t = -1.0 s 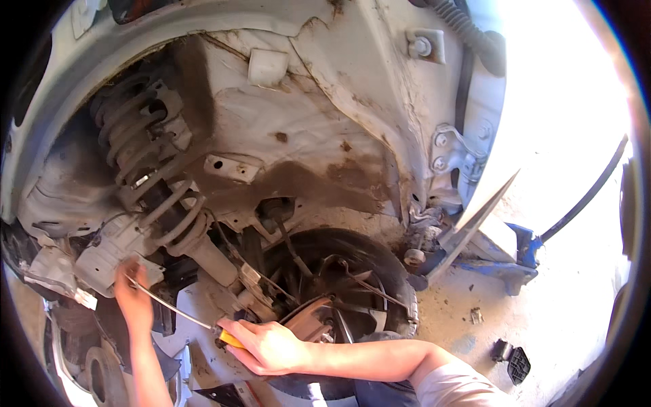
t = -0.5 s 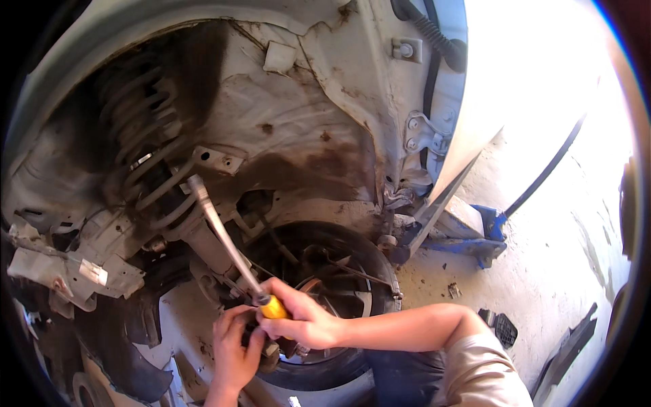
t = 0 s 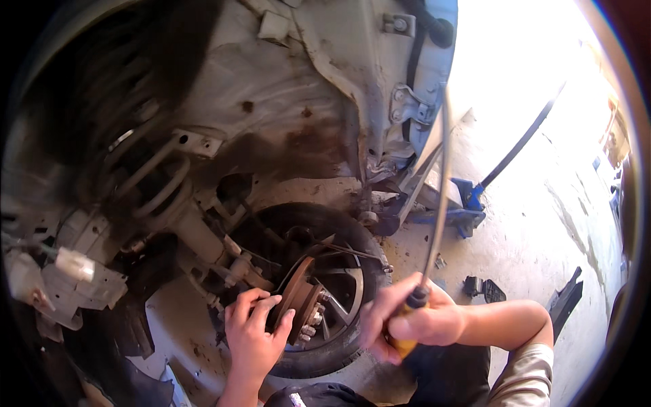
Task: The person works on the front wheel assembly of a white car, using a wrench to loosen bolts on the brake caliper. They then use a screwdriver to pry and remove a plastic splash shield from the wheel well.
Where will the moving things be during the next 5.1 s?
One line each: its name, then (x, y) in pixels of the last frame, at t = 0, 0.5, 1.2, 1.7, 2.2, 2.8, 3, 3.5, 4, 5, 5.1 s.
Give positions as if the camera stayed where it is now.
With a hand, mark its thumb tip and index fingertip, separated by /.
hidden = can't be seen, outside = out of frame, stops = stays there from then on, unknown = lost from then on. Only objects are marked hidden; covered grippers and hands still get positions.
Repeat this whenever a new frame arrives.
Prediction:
yellow-handled flathead screwdriver: (428, 267) (483, 262) (411, 232) (428, 242) (440, 244) (437, 247) (447, 247) (459, 242) (451, 241) stops
lit cigarette: (296, 400) (296, 400) (368, 294) (372, 275) (367, 263) (367, 264) (378, 261) (390, 257) (383, 254) (379, 258) (379, 258)
left hand: (289, 315)/(279, 301) (266, 320)/(251, 304) (162, 276)/(158, 271) (164, 266)/(164, 262) (193, 264)/(181, 253) (193, 270)/(180, 252) (189, 271)/(177, 253) (187, 269)/(175, 255) (188, 267)/(177, 253) stops
right hand: (399, 332)/(371, 345) (484, 358)/(429, 400) (429, 282)/(371, 303) (428, 282)/(375, 267) (433, 267)/(387, 238) (430, 268)/(382, 240) (439, 270)/(391, 241) (453, 259)/(406, 230) (448, 256)/(400, 229) stops

